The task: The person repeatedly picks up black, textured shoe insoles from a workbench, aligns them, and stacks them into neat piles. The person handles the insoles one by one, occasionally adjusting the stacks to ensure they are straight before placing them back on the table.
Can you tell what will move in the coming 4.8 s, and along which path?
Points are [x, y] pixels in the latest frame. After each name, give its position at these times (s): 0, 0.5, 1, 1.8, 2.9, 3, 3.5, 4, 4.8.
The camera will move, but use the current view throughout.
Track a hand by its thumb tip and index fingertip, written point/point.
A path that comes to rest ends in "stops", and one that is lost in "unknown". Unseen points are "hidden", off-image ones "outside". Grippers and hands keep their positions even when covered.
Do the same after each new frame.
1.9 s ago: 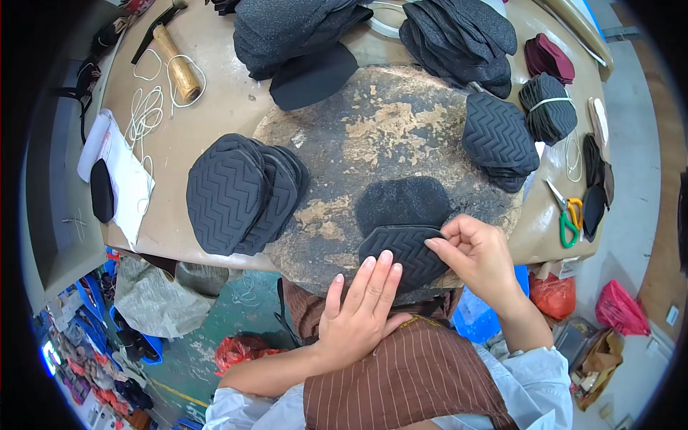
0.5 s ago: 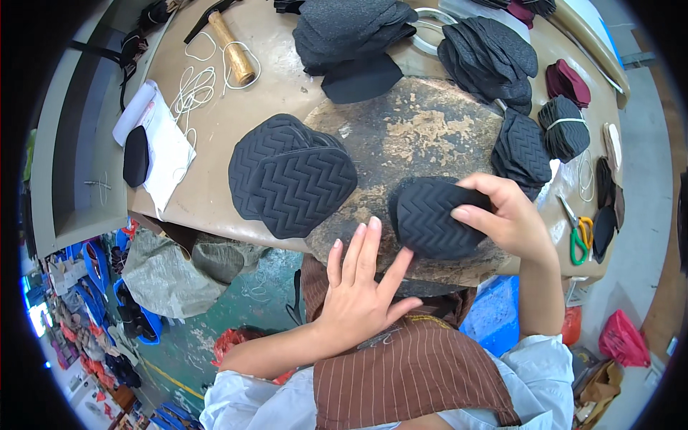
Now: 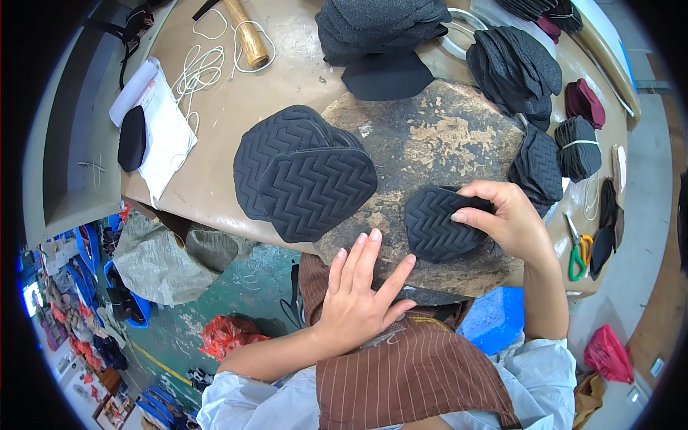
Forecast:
black quilted insole: [445, 223] [444, 219] [445, 217] [317, 180] [284, 151] stops
black quilted insole: [540, 161] [540, 161] [540, 161] [540, 161] [540, 161] [540, 161] [539, 159] [435, 261] [431, 255]
plain black insole piece: hidden hidden hidden hidden [469, 181] [466, 232] [429, 252] hidden hidden
small bunch of plain black insole pieces: hidden hidden hidden [523, 61] [445, 160] stops
left hand: [409, 303]/[412, 260] [428, 309]/[423, 246] [459, 282]/[432, 230] [311, 199]/[257, 138] [432, 237]/[455, 199] [435, 250]/[461, 227] [397, 308]/[416, 273] [388, 309]/[401, 280] [391, 317]/[395, 283]
right hand: [458, 217]/[457, 207] [456, 217]/[455, 206] [465, 208]/[484, 210] [544, 74]/[551, 58] [482, 176]/[482, 163] [483, 211]/[476, 203] [542, 175]/[569, 161] [459, 253]/[459, 243] [453, 249]/[455, 239]

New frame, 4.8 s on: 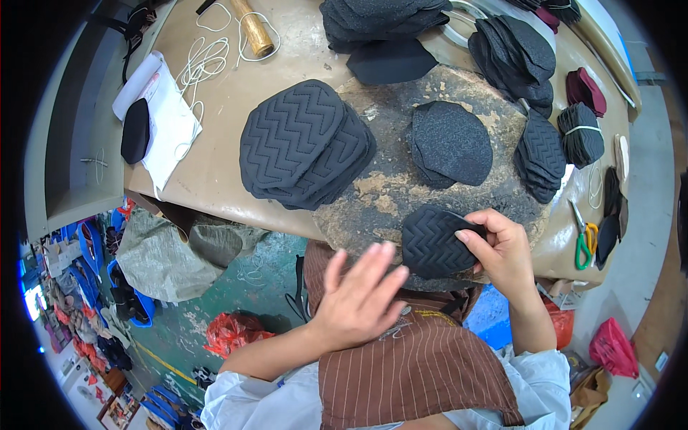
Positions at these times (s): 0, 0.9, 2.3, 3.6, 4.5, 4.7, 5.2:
black quilted insole: [439, 241] [442, 254] [308, 168] [308, 168] hidden hidden hidden
black quilted insole: [543, 145] [543, 145] [456, 231] [441, 236] [322, 165] stops
black quilted insole: hidden hidden [541, 152] [541, 152] [547, 151] [508, 223] [455, 223]
small bunch of plain black insole pieces: [449, 144] [449, 144] [449, 144] [449, 144] [453, 189] [447, 184] [447, 184]
left hand: [398, 306]/[402, 269] [434, 292]/[437, 221] [410, 295]/[416, 260] [443, 268]/[435, 222] [428, 243]/[440, 226] [424, 285]/[428, 256] [420, 290]/[417, 253]
right hand: [460, 235]/[462, 226] [466, 260]/[483, 254] [476, 232]/[475, 219] [468, 244]/[486, 240] [558, 169]/[572, 149] [534, 212]/[531, 195] [473, 215]/[470, 203]

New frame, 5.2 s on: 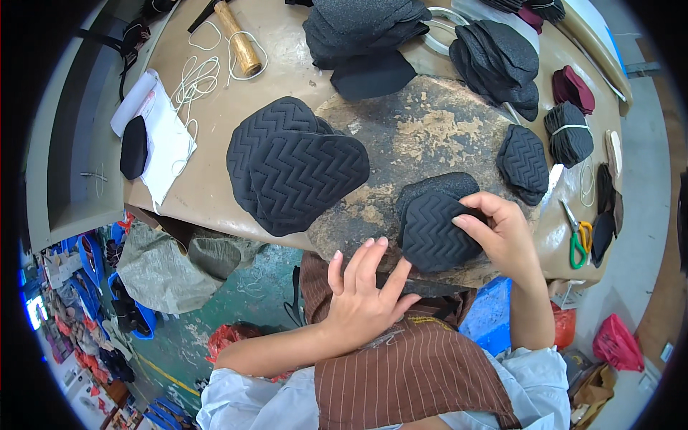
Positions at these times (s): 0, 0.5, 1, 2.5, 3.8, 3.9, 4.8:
black quilted insole: [441, 230] [436, 223] [436, 220] [308, 173] [308, 173] [308, 173] hidden
black quilted insole: [523, 160] [523, 160] [523, 160] [435, 216] [438, 203] [437, 223] [282, 155]
left hand: [411, 297]/[407, 261] [408, 303]/[400, 262] [442, 298]/[435, 231] [416, 300]/[422, 255] [448, 272]/[444, 206] [438, 260]/[432, 202] [382, 279]/[387, 260]
right hand: [459, 221]/[457, 209] [454, 217]/[455, 208] [456, 219]/[473, 216] [443, 203]/[441, 186] [455, 192]/[475, 187] [455, 214]/[477, 205] [541, 52]/[543, 44]

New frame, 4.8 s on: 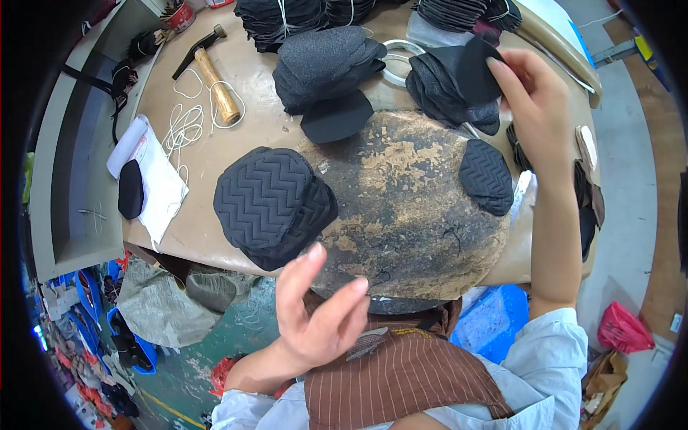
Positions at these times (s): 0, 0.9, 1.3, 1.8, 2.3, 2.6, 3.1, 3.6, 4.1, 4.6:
black quilted insole: [486, 175] [485, 170] [470, 244] [439, 248] [437, 249] [431, 247] [417, 286] [263, 196] stops
black quilted insole: hidden hidden [491, 178] [491, 178] [491, 178] [491, 178] [491, 178] [503, 181] [433, 248] [430, 249]
small bunch of plain black insole pieces: [473, 71] [409, 242] [409, 242] [409, 242] [409, 242] [409, 242] [409, 242] [409, 242] hidden hidden
plain black insole piece: hidden [410, 297] [411, 293] [409, 294] [399, 283] [411, 293] stops
left hand: [359, 300]/[358, 282] [391, 305]/[393, 270] [409, 322]/[417, 296] [412, 322]/[411, 290] [431, 323]/[439, 275] [436, 326]/[434, 264] [409, 304]/[352, 226] [335, 276]/[317, 248] [404, 323]/[404, 295] [404, 324]/[405, 294]
right hand: [490, 68]/[493, 59] [491, 170]/[503, 147] [483, 229]/[482, 210] [445, 238]/[442, 223] [444, 239]/[442, 223] [450, 233]/[465, 221] [467, 269]/[480, 235] [518, 187]/[517, 172] [444, 236]/[444, 229] [439, 237]/[439, 226]

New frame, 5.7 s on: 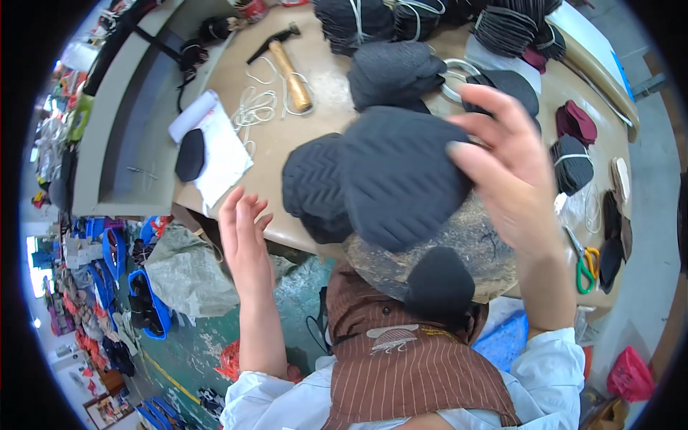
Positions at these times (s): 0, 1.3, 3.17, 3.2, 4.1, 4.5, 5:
stack of black quilted insoles: [318, 189] [368, 190] [390, 198] [389, 191] [383, 190] [325, 239] [278, 186]
white tying string: hidden hidden hidden hidden hidden [289, 104] [345, 125]
left hand: [241, 205]/[244, 186] [348, 207]/[315, 123] [403, 275]/[350, 149] [404, 267]/[345, 142] [403, 247]/[348, 143] [311, 268]/[284, 202] [242, 206]/[270, 171]
right hand: [454, 156]/[458, 94] [399, 248]/[387, 178] [395, 253]/[397, 140] [398, 250]/[397, 138] [400, 238]/[359, 151] [312, 123]/[309, 114] [327, 151]/[328, 149]

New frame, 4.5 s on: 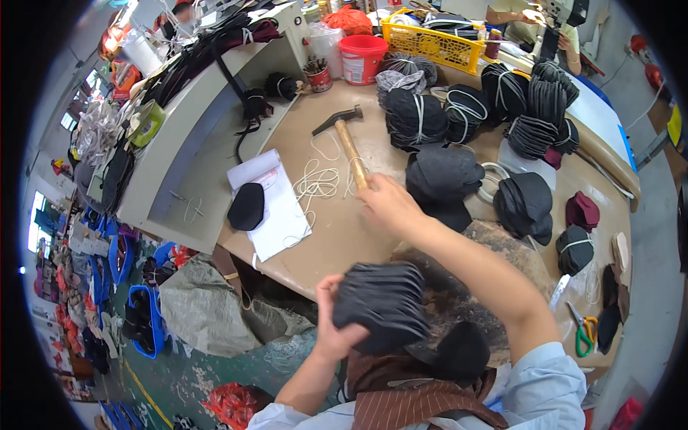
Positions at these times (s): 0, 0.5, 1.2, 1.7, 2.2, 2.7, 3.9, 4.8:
stack of black quilted insoles: [380, 307] [345, 258] [480, 293] [454, 238] [478, 314] [559, 203] [596, 196] [596, 196]
tied bundle of black insoles: [574, 249] [574, 249] [574, 249] [574, 249] [574, 249] hidden [564, 302] [532, 322]
white tying string: [353, 185] [408, 219] [537, 307] [475, 268] [487, 312] [577, 204] hidden hidden
left hand: [368, 330]/[345, 272] [309, 268]/[340, 245] [472, 284]/[457, 254] [456, 261]/[422, 216] [475, 339]/[477, 262] [459, 351]/[467, 300] [453, 360]/[464, 326] [522, 346]/[524, 283]
right hand: [370, 206]/[368, 197] [392, 237]/[391, 235] [501, 372]/[534, 249] [537, 313]/[505, 267] [515, 273]/[490, 271] [583, 225]/[572, 210] [573, 299]/[579, 285] [538, 314]/[548, 307]

